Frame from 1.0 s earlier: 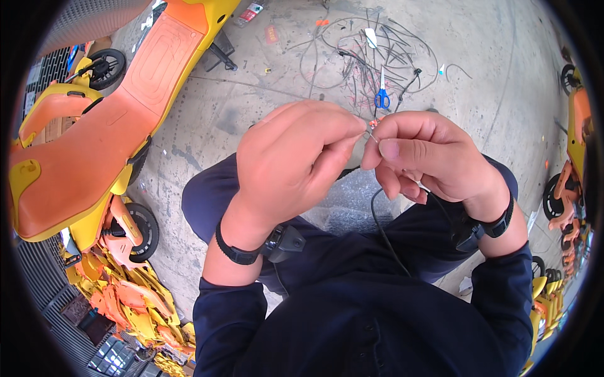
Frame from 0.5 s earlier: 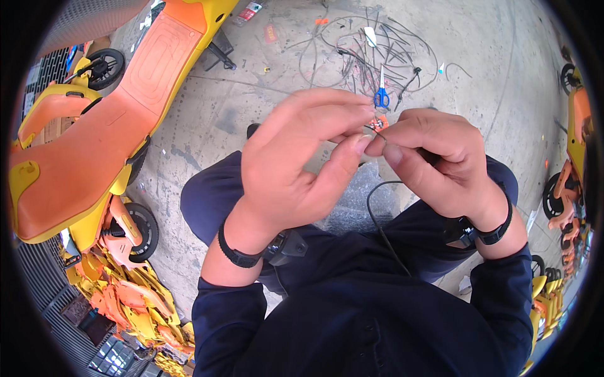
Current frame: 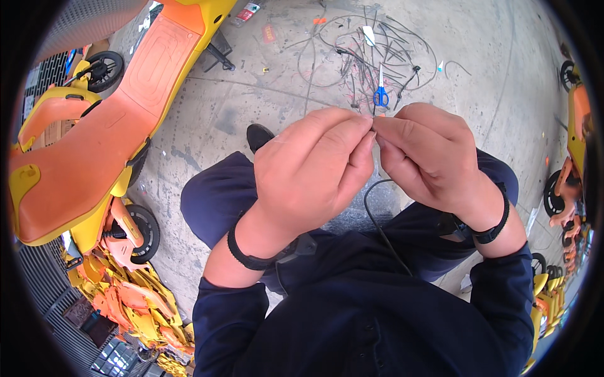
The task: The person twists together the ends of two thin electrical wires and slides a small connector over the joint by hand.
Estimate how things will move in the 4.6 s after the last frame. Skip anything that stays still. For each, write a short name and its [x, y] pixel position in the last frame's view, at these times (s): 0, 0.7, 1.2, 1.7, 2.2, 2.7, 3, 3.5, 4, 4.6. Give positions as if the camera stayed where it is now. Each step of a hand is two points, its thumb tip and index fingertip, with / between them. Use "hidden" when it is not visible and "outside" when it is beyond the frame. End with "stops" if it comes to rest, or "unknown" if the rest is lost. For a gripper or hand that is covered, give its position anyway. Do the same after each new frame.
thin black electrical wire: [373, 131] [371, 127] [375, 130] [379, 137] [380, 146] [382, 136] [375, 135] [375, 138] [372, 135] [371, 134]
left hand: [360, 134]/[363, 119] [358, 131]/[360, 123] [365, 129]/[365, 113] [362, 145]/[366, 130] [364, 144]/[368, 131] [367, 140]/[372, 122] [356, 137]/[365, 122] [361, 141]/[366, 127] [357, 137]/[362, 128] [355, 136]/[361, 131]
right hand: [388, 145]/[379, 126] [386, 144]/[379, 126] [392, 148]/[381, 135] [396, 142]/[382, 157] [391, 156]/[383, 162] [395, 146]/[388, 136] [385, 148]/[381, 133] [390, 154]/[384, 142] stops

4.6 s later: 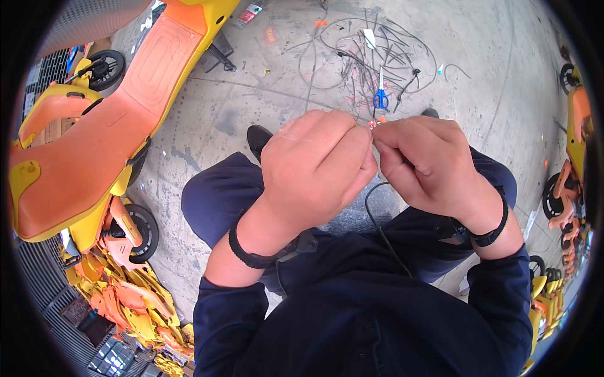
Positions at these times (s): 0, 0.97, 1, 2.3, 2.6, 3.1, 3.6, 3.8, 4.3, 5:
thin black electrical wire: [372, 135] [365, 146] [364, 145] [375, 143] [373, 133] [375, 127] [371, 112] [367, 110] [372, 111] [375, 120]
left hand: [357, 137]/[362, 131] [346, 144]/[347, 143] [345, 143]/[346, 142] [335, 152]/[355, 131] [351, 134]/[353, 119] [368, 137]/[364, 126] [360, 127]/[354, 119] [359, 125]/[354, 114] [361, 128]/[359, 128] [361, 140]/[364, 133]
right hand: [386, 148]/[382, 140] [382, 156]/[382, 148] [383, 155]/[382, 147] [399, 148]/[395, 150] [405, 151]/[400, 150] [394, 135]/[392, 132] [391, 127]/[378, 123] [390, 131]/[377, 129] [402, 109]/[390, 113] [398, 110]/[391, 109]

